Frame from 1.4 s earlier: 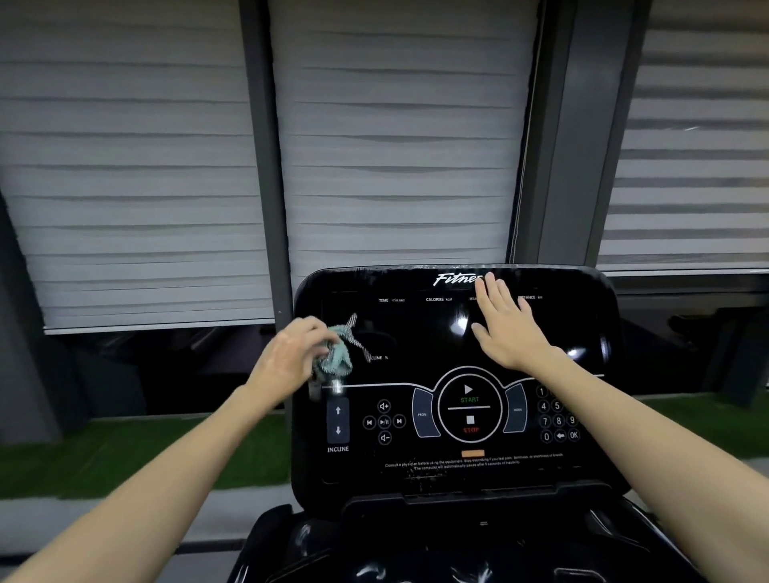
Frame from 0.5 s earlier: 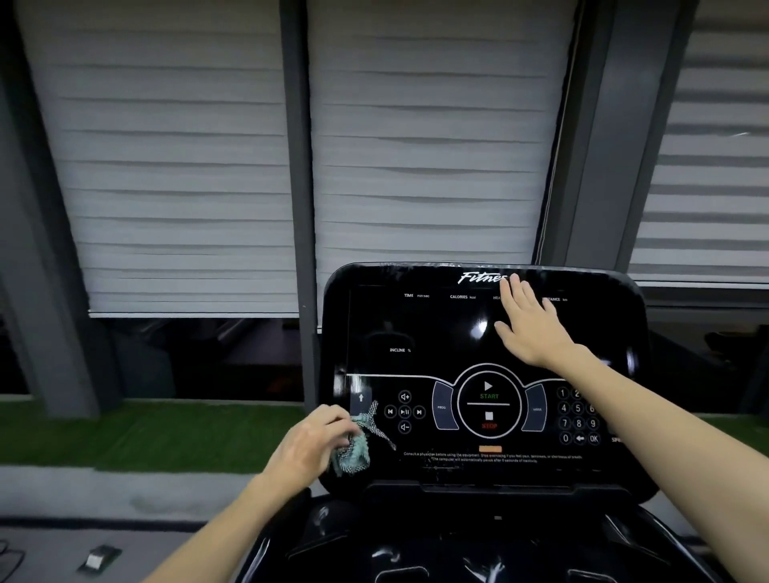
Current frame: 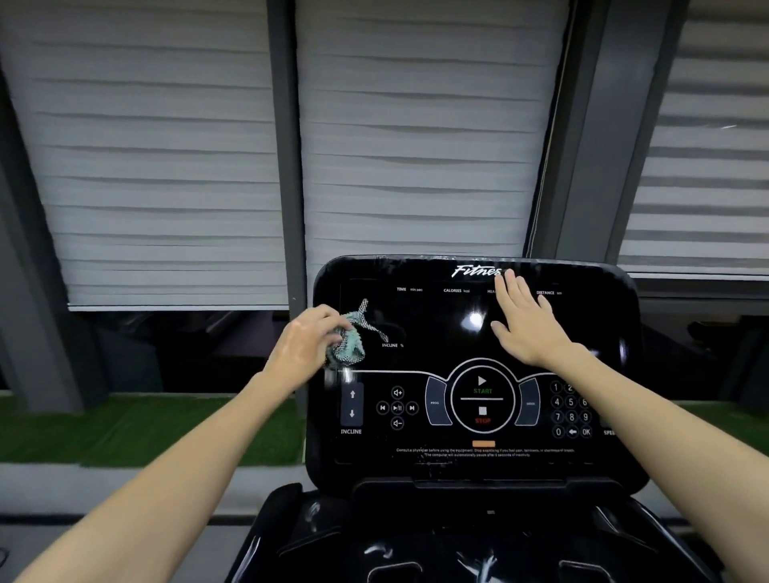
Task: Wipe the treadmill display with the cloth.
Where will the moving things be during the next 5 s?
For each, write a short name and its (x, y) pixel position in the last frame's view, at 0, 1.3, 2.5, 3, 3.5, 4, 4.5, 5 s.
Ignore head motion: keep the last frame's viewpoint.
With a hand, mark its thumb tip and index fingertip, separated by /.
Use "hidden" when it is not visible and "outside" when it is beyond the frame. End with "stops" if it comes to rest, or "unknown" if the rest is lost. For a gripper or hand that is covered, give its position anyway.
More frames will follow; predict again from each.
teal cleaning cloth: (347, 344) (356, 395) (345, 256) (424, 266) (458, 266) (520, 268) (557, 269) (571, 272)
left hand: (335, 338)/(346, 330) (342, 396)/(356, 383) (347, 298)/(331, 261) (372, 286)/(361, 255) (409, 284)/(400, 251) (466, 275)/(449, 257) (474, 276)/(451, 256) (501, 284)/(483, 260)
right hand: (496, 320)/(502, 275) (496, 317)/(503, 277) (356, 280)/(338, 257) (414, 275)/(427, 259) (473, 287)/(460, 260) (539, 287)/(525, 262) (580, 283)/(556, 257) (592, 287)/(571, 262)

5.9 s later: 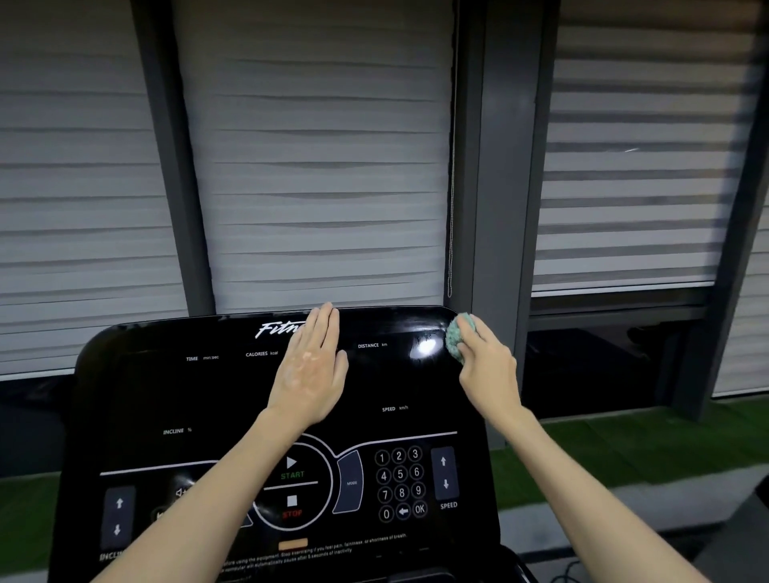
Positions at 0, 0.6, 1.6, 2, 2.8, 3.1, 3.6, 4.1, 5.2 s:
teal cleaning cloth: (458, 337) (462, 359) (463, 356) (470, 445) (462, 390) (477, 480) (396, 534) (362, 546) outside
left hand: (342, 349)/(330, 310) (344, 356)/(331, 312) (345, 357)/(330, 316) (341, 358)/(330, 317) (333, 394)/(325, 352) (301, 434)/(298, 388) (199, 484)/(203, 430) (143, 516)/(162, 463) (98, 524)/(158, 470)
right hand: (467, 351)/(458, 322) (481, 393)/(463, 346) (482, 382)/(460, 344) (495, 491)/(469, 430) (485, 422)/(460, 381) (506, 523)/(471, 474) (412, 582)/(396, 546) outside/(360, 569) outside

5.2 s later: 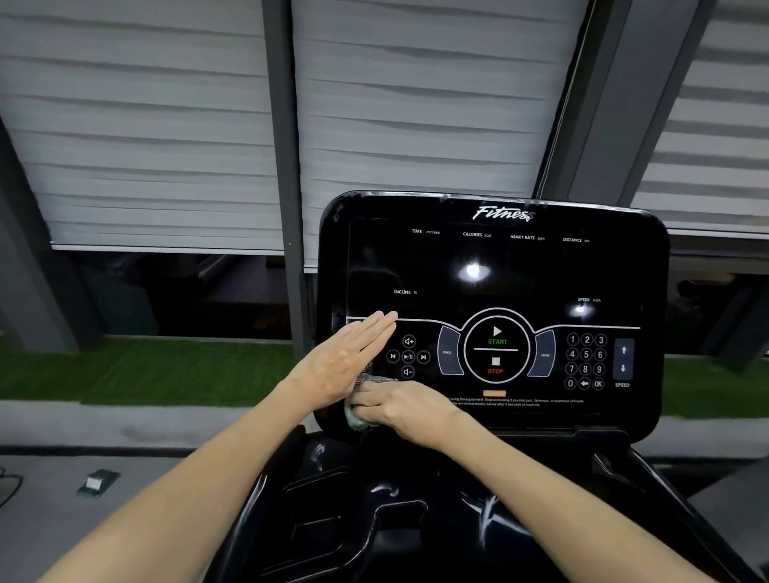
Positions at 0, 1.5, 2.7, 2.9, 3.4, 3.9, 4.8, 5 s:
teal cleaning cloth: (357, 404) (361, 408) (412, 418) (426, 427) (481, 428) (555, 431) (542, 426) (547, 425)
left hand: (347, 354)/(390, 321) (334, 357)/(390, 322) (397, 398)/(389, 357) (394, 410)/(387, 368) (391, 429)/(384, 383) (387, 427)/(381, 380) (391, 422)/(374, 384) (392, 421)/(378, 384)
right hand: (375, 409)/(362, 413) (394, 423)/(363, 417) (414, 439)/(407, 398) (437, 449)/(425, 422) (489, 445)/(475, 429) (579, 453)/(547, 434) (554, 470)/(536, 438) (553, 475)/(538, 441)

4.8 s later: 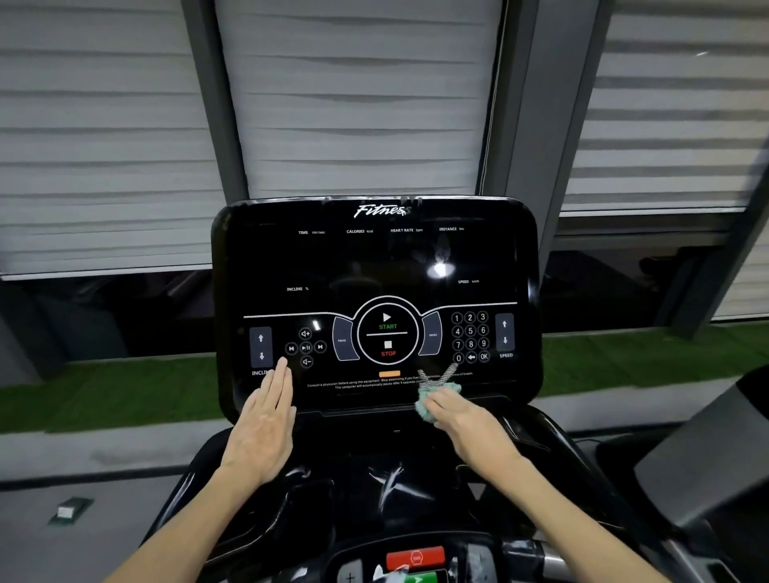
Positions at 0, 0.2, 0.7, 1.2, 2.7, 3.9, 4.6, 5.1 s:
teal cleaning cloth: (433, 399) (436, 397) (280, 404) (260, 412) (315, 405) (469, 390) (464, 373) (397, 353)
left hand: (289, 408)/(279, 377) (289, 407)/(281, 376) (240, 380)/(237, 346) (241, 380)/(236, 343) (235, 399)/(241, 346) (303, 399)/(295, 364) (316, 386)/(304, 360) (402, 349)/(393, 334)
right hand: (444, 437)/(425, 410) (441, 442)/(426, 412) (279, 449)/(266, 415) (265, 434)/(257, 436) (335, 431)/(310, 420) (483, 441)/(459, 414) (475, 386)/(461, 365) (410, 339)/(387, 335)

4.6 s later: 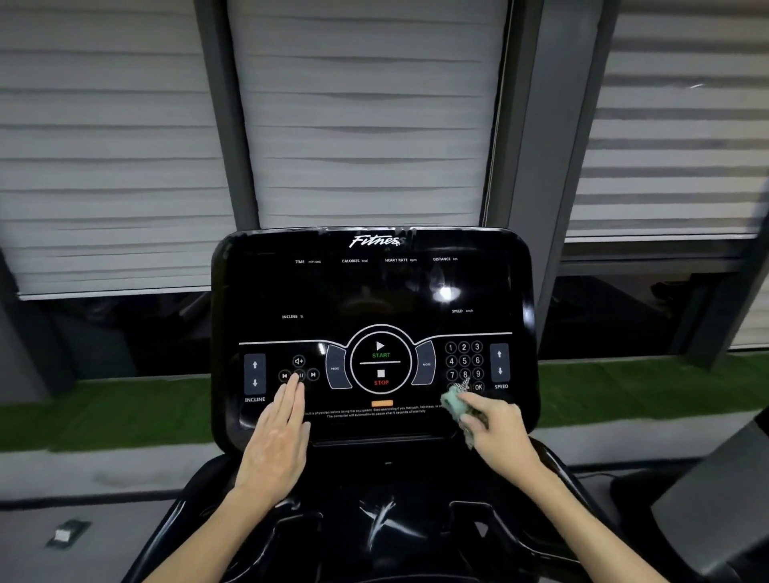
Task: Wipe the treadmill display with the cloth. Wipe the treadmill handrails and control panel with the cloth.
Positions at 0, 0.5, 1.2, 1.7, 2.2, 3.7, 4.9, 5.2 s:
teal cleaning cloth: (457, 404) (386, 384) (297, 428) (203, 424) (164, 455) (212, 470) (201, 482) (167, 526)
left hand: (306, 415)/(297, 388) (391, 380)/(383, 364) (276, 428)/(296, 416) (188, 390)/(188, 398) (155, 400)/(173, 413) (209, 472)/(223, 451) (202, 483)/(213, 466) (169, 532)/(184, 499)
right hand: (467, 419)/(454, 396) (399, 370)/(377, 365) (312, 405)/(301, 402) (231, 387)/(234, 374) (217, 357)/(218, 326) (216, 362)/(219, 334) stops

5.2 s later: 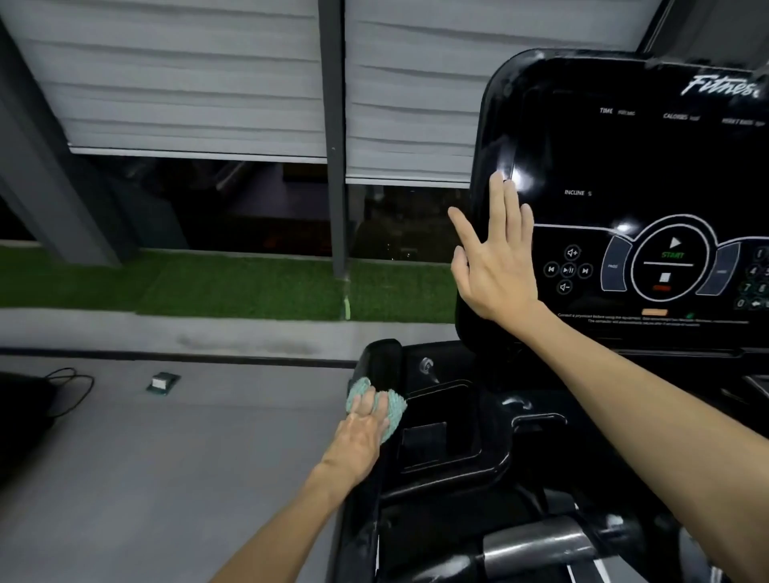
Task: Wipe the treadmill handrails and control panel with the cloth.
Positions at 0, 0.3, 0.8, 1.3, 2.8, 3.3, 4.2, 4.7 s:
teal cleaning cloth: (376, 408) (369, 448) (374, 411) (362, 490) (379, 381) (417, 349) (419, 351) (428, 372)
left hand: (383, 414)/(384, 384) (377, 457)/(379, 424) (380, 418)/(379, 391) (369, 502)/(369, 461) (383, 385)/(382, 370) (422, 354)/(427, 349) (430, 346)/(428, 343) (442, 376)/(442, 357)
right hand: (463, 246)/(461, 207) (462, 264)/(487, 213) (462, 303)/(480, 259) (463, 311)/(480, 262) (461, 316)/(478, 263) (462, 315)/(478, 262) (485, 300)/(476, 258) (486, 302)/(478, 259)

